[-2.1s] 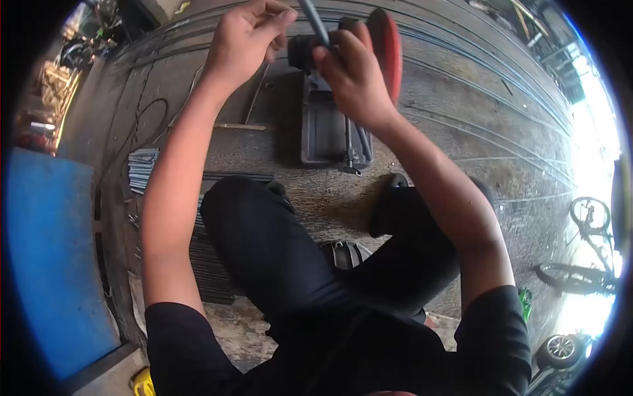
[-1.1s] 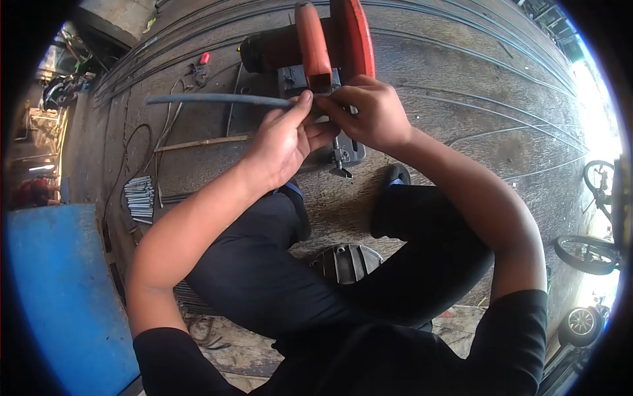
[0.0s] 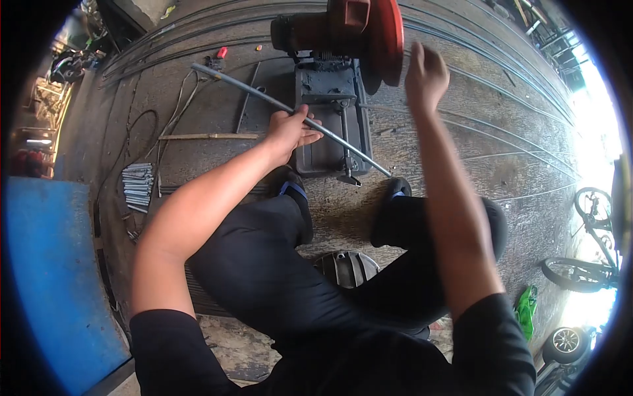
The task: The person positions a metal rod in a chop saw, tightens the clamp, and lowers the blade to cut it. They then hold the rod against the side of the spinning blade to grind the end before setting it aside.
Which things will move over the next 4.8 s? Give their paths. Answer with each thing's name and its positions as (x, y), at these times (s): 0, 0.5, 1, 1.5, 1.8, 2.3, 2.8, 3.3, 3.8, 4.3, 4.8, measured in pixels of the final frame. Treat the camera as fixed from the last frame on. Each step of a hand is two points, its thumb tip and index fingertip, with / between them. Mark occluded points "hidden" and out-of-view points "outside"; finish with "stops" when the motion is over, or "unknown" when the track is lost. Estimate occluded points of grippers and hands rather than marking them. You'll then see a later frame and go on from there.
short steel rod: (295, 113) (288, 102) (281, 97) (282, 96) (281, 94) (281, 93) (282, 92) (279, 91) (275, 87) stops
left hand: (304, 105)/(310, 118) (297, 93)/(303, 107) (285, 87)/(290, 98) (286, 85)/(293, 97) (287, 83)/(292, 95) (288, 81)/(294, 94) (289, 81)/(294, 93) (287, 82)/(291, 94) (279, 76)/(286, 87) stops
right hand: (414, 46)/(422, 44) (365, 184)/(351, 182) (303, 220)/(300, 216) (353, 176)/(360, 178) (325, 196)/(320, 193) (349, 178)/(357, 181) (319, 194)/(324, 191) (312, 204)/(309, 203) (352, 180)/(357, 182) (309, 200)/(313, 196) (328, 192)/(327, 187)

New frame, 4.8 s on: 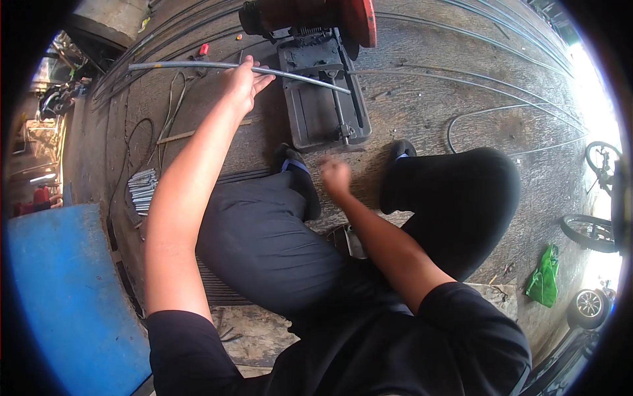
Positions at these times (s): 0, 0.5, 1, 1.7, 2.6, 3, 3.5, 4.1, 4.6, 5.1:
short steel rod: (246, 67) (243, 72) (240, 73) (244, 71) (234, 79) (241, 69) (253, 82) (240, 92) (241, 90) (247, 90)
long steel rod: (479, 84) (479, 84) (479, 84) (479, 84) (479, 84) (479, 84) (445, 81) (435, 80) (441, 85) (412, 77)
left hand: (249, 57)/(258, 65) (246, 60)/(254, 69) (241, 61)/(250, 69) (246, 60)/(256, 69) (233, 67)/(243, 75) (230, 62)/(242, 66) (243, 76)/(252, 80) (229, 88)/(237, 91) stops
right hand: (327, 163)/(325, 158) (350, 151)/(356, 151) (351, 148)/(352, 144) (341, 156)/(344, 155) (376, 125)/(384, 125) (423, 57)/(424, 55) (407, 76)/(406, 72) (376, 77)/(377, 73) (413, 77)/(412, 78) (371, 78)/(370, 74)

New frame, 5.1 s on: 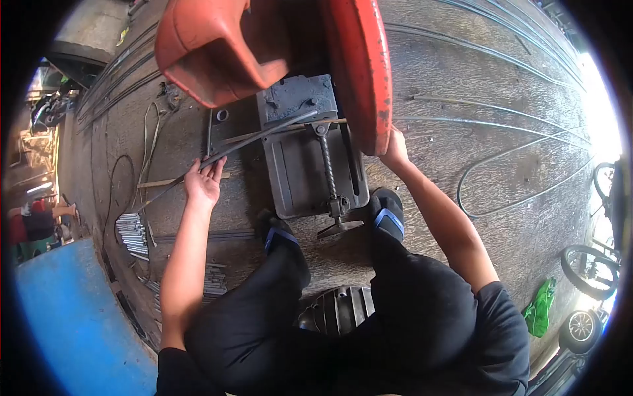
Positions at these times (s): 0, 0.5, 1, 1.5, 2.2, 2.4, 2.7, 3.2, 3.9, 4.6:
short steel rod: (215, 157) (214, 158) (235, 143) (264, 140) (259, 137) (260, 136) (261, 136) (259, 138) (256, 138) (251, 139)
long steel rod: (425, 119) (421, 119) (442, 119) (450, 119) (468, 121) (459, 121) (450, 119) (445, 116) (465, 121) (470, 119)
left hand: (196, 159)/(207, 159) (195, 160)/(204, 159) (208, 145)/(216, 147) (242, 139)/(253, 141) (240, 132)/(246, 134) (240, 132)/(247, 134) (239, 133)/(245, 134) (236, 135)/(241, 135) (232, 136)/(239, 136) (224, 137)/(235, 138)
right hand: (373, 132)/(372, 125) (339, 127)/(335, 121) (414, 127)/(414, 123) (418, 112)/(411, 110) (423, 114)/(419, 111) (425, 118)/(423, 116) (412, 114)/(408, 116) (404, 111)/(395, 112) (386, 124)/(390, 103) (380, 123)/(379, 108)

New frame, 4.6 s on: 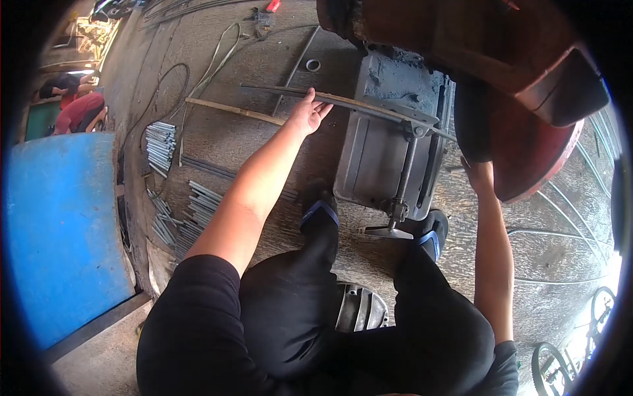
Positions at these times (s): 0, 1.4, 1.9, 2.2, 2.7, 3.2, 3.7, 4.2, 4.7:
short steel rod: (338, 103) (348, 106) (346, 105) (342, 104) (309, 93) (305, 98) hidden hidden hidden
long steel rod: (541, 193) (527, 181) (536, 201) stops
red chop saw head: (504, 67) (504, 67) (516, 77) (502, 94) (453, 142) (448, 148) (448, 119) (453, 128) (430, 118)
left hand: (311, 88)/(321, 94) (318, 90)/(325, 95) (319, 89)/(326, 93) (319, 90)/(324, 92) (331, 98)/(328, 93) (338, 108)/(329, 92) (464, 160)/(486, 136) (395, 164)/(414, 136) (351, 117)/(350, 87)
right hand: (466, 152)/(471, 138) (480, 148)/(472, 145) unknown

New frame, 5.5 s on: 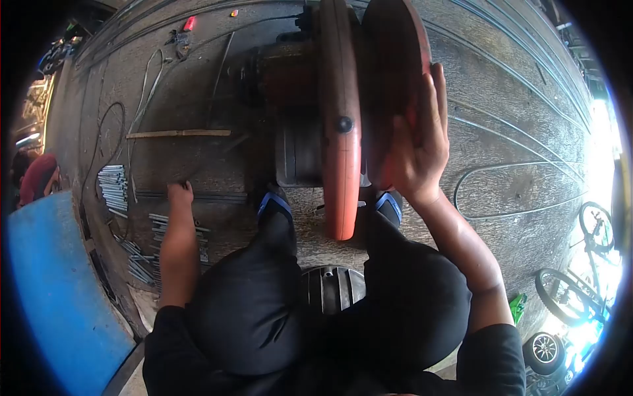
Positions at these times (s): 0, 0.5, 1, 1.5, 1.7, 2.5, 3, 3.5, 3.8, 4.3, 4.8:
short steel rod: (193, 172) (192, 190) stops
red chop saw head: (358, 99) (355, 116) (358, 124) (359, 121) (357, 134) (360, 139) (359, 135) (361, 128) (362, 134) stops
metal vise crank handle: (336, 208) (336, 208) (341, 208) (341, 211) (341, 202) (341, 208) (338, 196) (342, 195) (342, 194) (344, 189) (341, 198)
left hand: (170, 181)/(177, 181) (167, 147)/(168, 164) (330, 194)/(320, 194) (386, 256)/(380, 248) (349, 215)/(352, 217) (341, 210)/(351, 219) (328, 200)/(336, 200) (310, 203)/(315, 200) (310, 193)/(316, 194) (321, 197)/(333, 200) (336, 202)/(349, 211)
right hand: (408, 118)/(431, 73) (397, 130)/(425, 66) (389, 119)/(419, 67) (393, 127)/(411, 77) (394, 138)/(427, 81) (390, 138)/(432, 75) (389, 134)/(432, 71) (389, 130)/(446, 74) (392, 138)/(449, 79) (384, 134)/(443, 75) (381, 137)/(436, 74)

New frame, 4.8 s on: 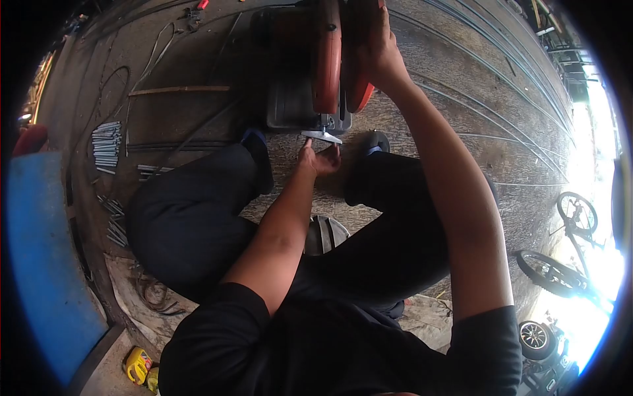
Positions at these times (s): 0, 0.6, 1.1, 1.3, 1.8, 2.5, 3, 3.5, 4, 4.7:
red chop saw head: (340, 43) (341, 42) (347, 26) stops
left hand: (318, 142)/(330, 148) (315, 133)/(331, 136) (323, 133)/(325, 134) (311, 134)/(320, 137) (333, 139)/(329, 137) (325, 134)/(334, 134) (312, 133)/(323, 140) (339, 140)/(331, 138) (313, 132)/(324, 133) (312, 135)/(319, 141)
right hand: (354, 43)/(384, 7) (360, 34)/(391, 9) outside outside stops

